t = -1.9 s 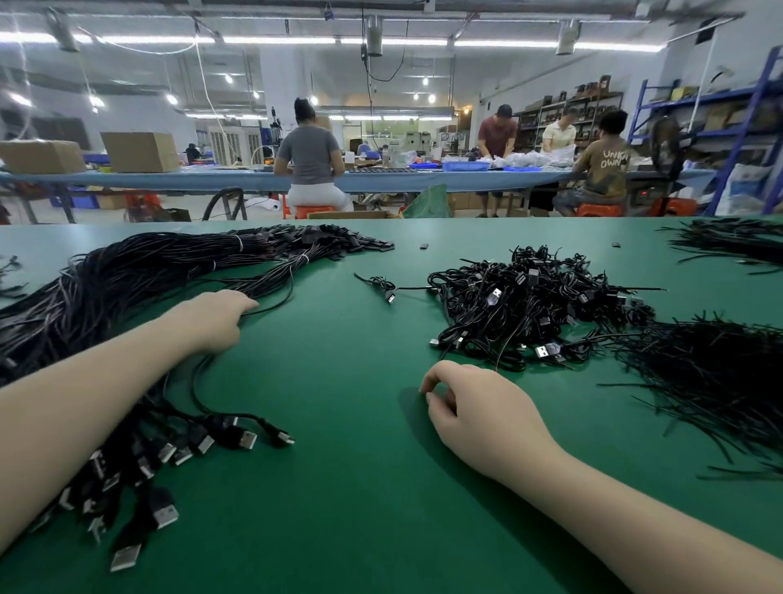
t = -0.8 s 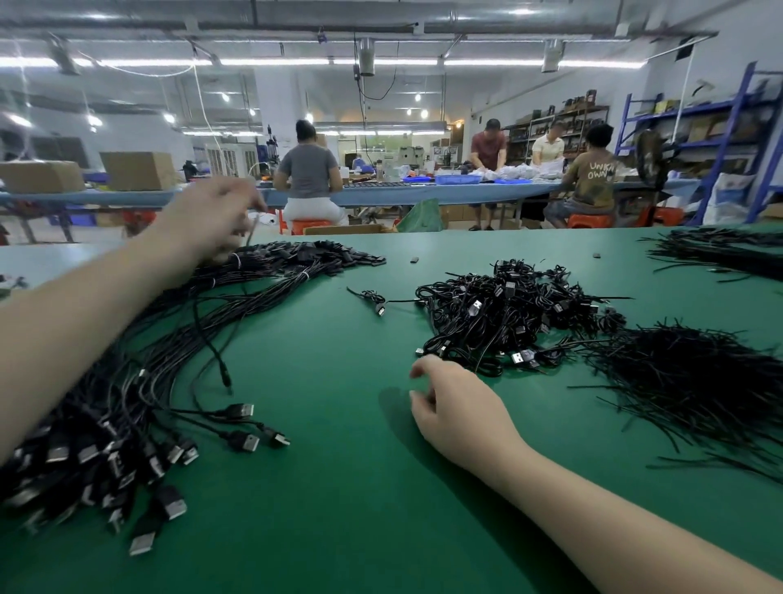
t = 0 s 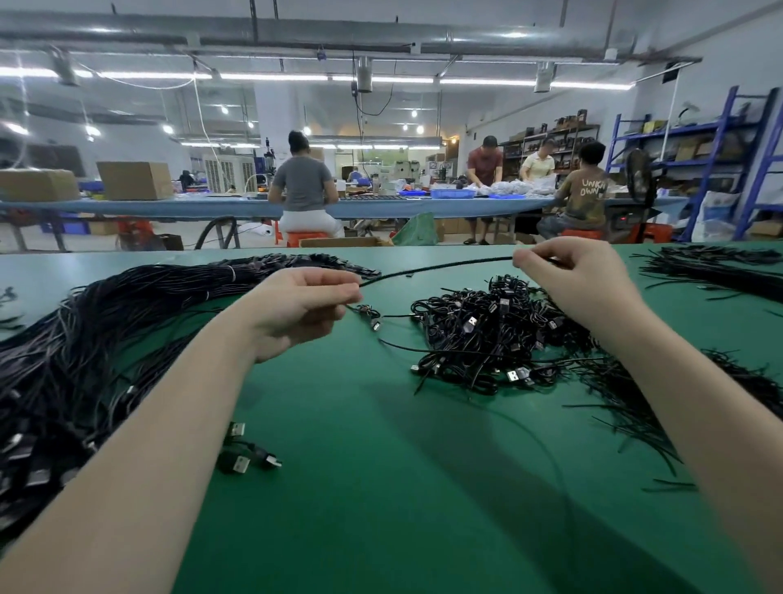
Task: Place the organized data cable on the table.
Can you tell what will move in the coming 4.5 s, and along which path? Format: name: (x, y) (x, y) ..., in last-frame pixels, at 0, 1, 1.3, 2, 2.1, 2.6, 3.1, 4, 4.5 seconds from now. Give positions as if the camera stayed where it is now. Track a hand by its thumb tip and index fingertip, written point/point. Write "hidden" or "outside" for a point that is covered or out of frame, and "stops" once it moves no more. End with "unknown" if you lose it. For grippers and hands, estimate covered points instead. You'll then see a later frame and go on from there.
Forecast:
black USB cable: (447, 265) (379, 348) (368, 288) (366, 265) (370, 288) (391, 290) (414, 330) (429, 348) (447, 347)
left hand: (361, 288)/(363, 282) (411, 294)/(441, 347) (342, 199)/(406, 205) (360, 184)/(404, 200) (405, 233)/(423, 286) (387, 230)/(433, 255) (426, 275)/(435, 299) (445, 297)/(452, 328) (448, 321)/(463, 338)
right hand: (514, 244)/(513, 261) (448, 288)/(446, 320) (393, 367)/(380, 404) (407, 361)/(400, 394) (419, 351)/(434, 386) (398, 346)/(390, 377) (426, 324)/(423, 340) (409, 347)/(403, 362) (433, 340)/(433, 370)

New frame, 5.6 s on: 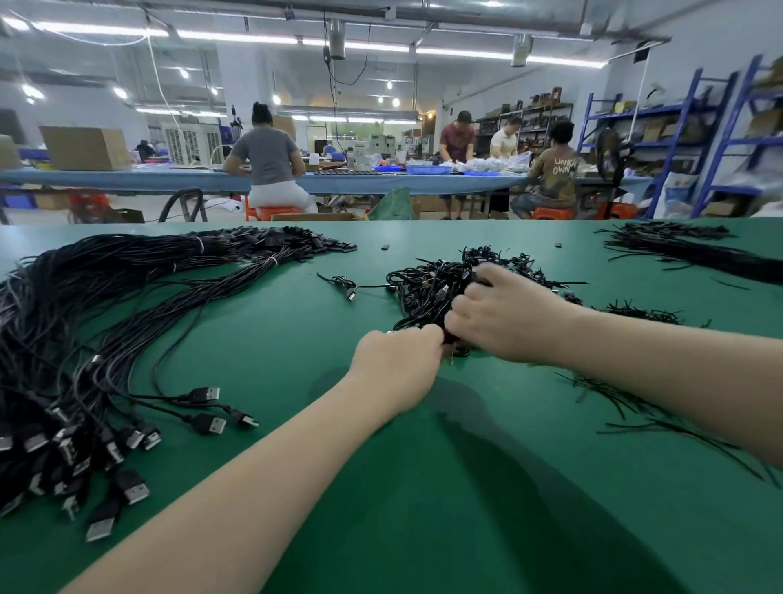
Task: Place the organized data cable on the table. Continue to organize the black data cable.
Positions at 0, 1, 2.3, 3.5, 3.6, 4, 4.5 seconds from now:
black USB cable: (445, 336) (398, 316) (415, 331) (457, 356) (466, 354) (404, 296) (401, 307)
black twist tie: hidden (520, 317) (408, 320) (440, 335) (459, 336) (409, 310) (405, 319)
left hand: (440, 337)/(426, 345) (397, 317)/(397, 345) (413, 340)/(400, 347) (454, 357)/(436, 351) (457, 360)/(438, 363) (398, 304)/(404, 329) (398, 309)/(403, 316)
right hand: (463, 321)/(460, 321) (519, 313)/(520, 314) (409, 307)/(412, 310) (436, 330)/(445, 335) (455, 329)/(467, 339) (407, 310)/(416, 316) (403, 324)/(401, 327)

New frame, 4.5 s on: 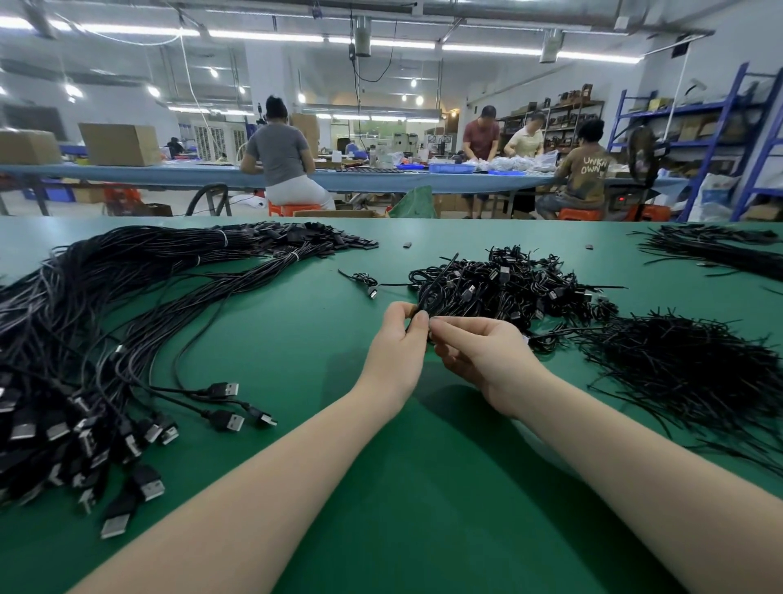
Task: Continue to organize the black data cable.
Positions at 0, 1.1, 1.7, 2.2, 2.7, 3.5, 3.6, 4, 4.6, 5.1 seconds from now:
black USB cable: (426, 306) (439, 314) (437, 327) (435, 324) (432, 326) (425, 330) (417, 327) (440, 322) (435, 324) (443, 313)
black twist tie: (429, 320) (439, 325) (439, 319) (449, 314) (441, 319) (437, 321) (431, 318) (443, 313) (440, 315) (451, 310)
left hand: (422, 308)/(427, 316) (428, 312)/(433, 315) (435, 309)/(438, 333) (413, 294)/(450, 308) (416, 330)/(443, 307) (427, 306)/(412, 303) (424, 311)/(423, 298) (440, 325)/(441, 300) (430, 300)/(437, 331) (424, 311)/(452, 313)
right hand: (427, 325)/(425, 327) (441, 319)/(442, 327) (445, 323)/(445, 329) (453, 319)/(452, 321) (453, 327)/(454, 327) (452, 314)/(455, 323) (451, 313)/(452, 318) (457, 317)/(454, 311) (456, 312)/(452, 312) (467, 312)/(464, 309)

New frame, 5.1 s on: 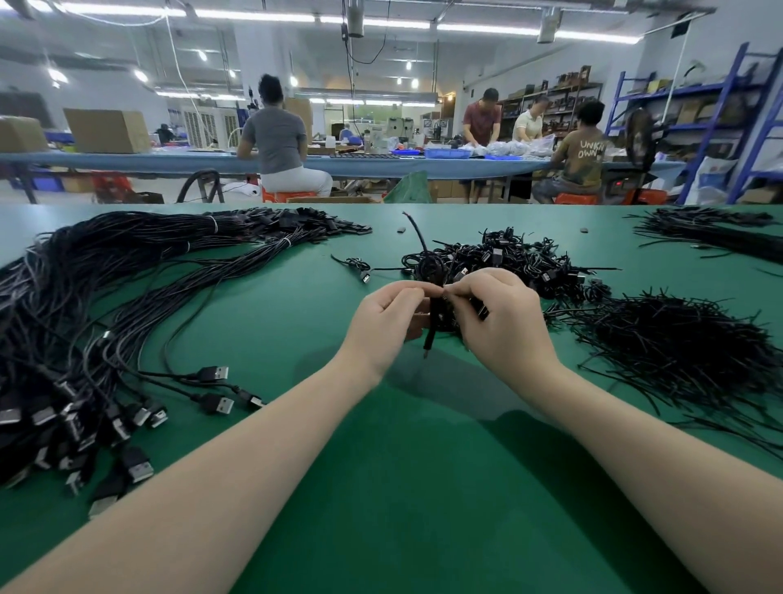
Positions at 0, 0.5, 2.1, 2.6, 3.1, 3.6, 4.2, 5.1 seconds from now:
black USB cable: hidden hidden (91, 312) (133, 255) (186, 185) (344, 299) (359, 238) (309, 199)
black twist tie: (443, 291) (432, 273) hidden hidden hidden hidden hidden hidden
left hand: (416, 293)/(443, 294) (387, 284)/(421, 291) (101, 205)/(106, 229) unknown
right hand: (459, 294)/(455, 290) (445, 272)/(445, 270) (386, 343)/(380, 343) (387, 342)/(378, 344) (387, 341)/(384, 307) (416, 245)/(408, 242) (391, 260)/(380, 287) (364, 311)/(353, 344)

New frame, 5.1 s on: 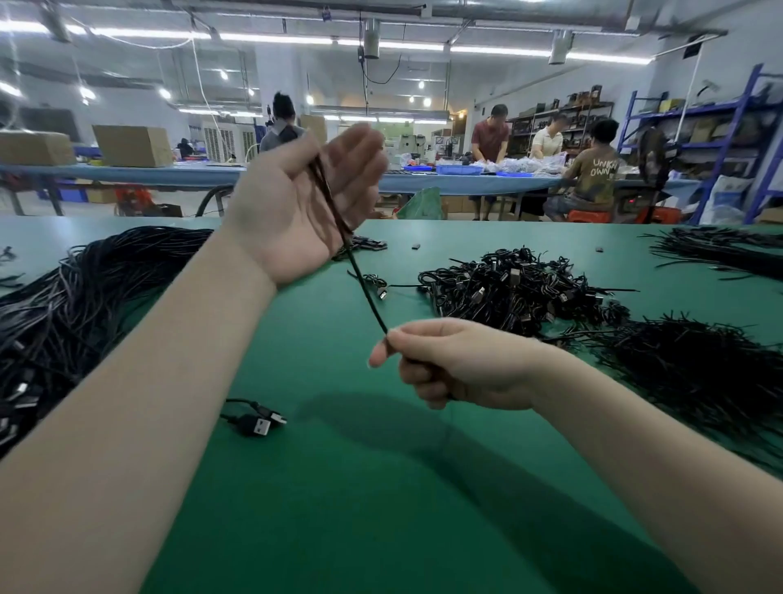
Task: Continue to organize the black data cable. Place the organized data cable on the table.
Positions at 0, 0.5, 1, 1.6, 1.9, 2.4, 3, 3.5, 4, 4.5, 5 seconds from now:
black USB cable: (339, 223) (385, 238) (380, 306) (402, 274) (417, 308) (428, 299) (450, 327) (466, 353) (429, 317) (423, 313) (420, 309)
left hand: (331, 134)/(375, 129) (384, 184)/(422, 203) (419, 271)/(431, 316) (423, 219)/(432, 238) (437, 259)/(453, 283) (432, 256)/(460, 277) (430, 314)/(425, 317) (449, 359)/(435, 357) (423, 323)/(410, 340) (422, 323)/(408, 348) (419, 320)/(407, 351)
right hand: (387, 331)/(377, 364) (406, 289)/(402, 321) (435, 258)/(432, 295) (430, 289)/(412, 307) (428, 298)/(424, 313) (412, 304)/(414, 323) (462, 335)/(478, 351) (478, 363)/(484, 374) (602, 327)/(614, 324) (609, 355)/(619, 354) (574, 279)/(575, 279)

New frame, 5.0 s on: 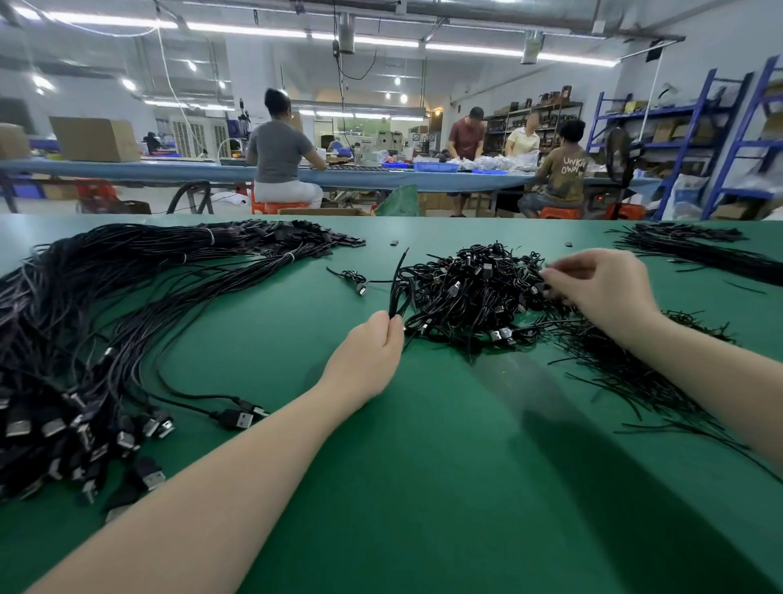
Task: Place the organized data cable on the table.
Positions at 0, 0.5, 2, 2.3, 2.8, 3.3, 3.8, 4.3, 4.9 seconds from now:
black USB cable: (398, 303) (404, 324) (402, 306) (403, 305) (401, 307) (405, 312) (405, 316) (416, 327) (401, 325)
black twist tie: (540, 273) (400, 317) (404, 321) (406, 318) (403, 318) (405, 322) (405, 324) (421, 314) (411, 316)
left hand: (397, 313)/(386, 343) (409, 330)/(403, 339) (395, 307)/(402, 319) (397, 306)/(406, 316) (388, 303)/(396, 321) (396, 306)/(403, 323) (398, 308)/(403, 322) (406, 298)/(412, 342) (390, 303)/(420, 302)
right hand: (541, 271)/(543, 271) (405, 317)/(401, 314) (402, 318)/(405, 324) (406, 316)/(409, 325) (405, 314)/(406, 325) (405, 322)/(406, 332) (404, 324)/(407, 326) (429, 313)/(428, 319) (420, 317)/(421, 323)

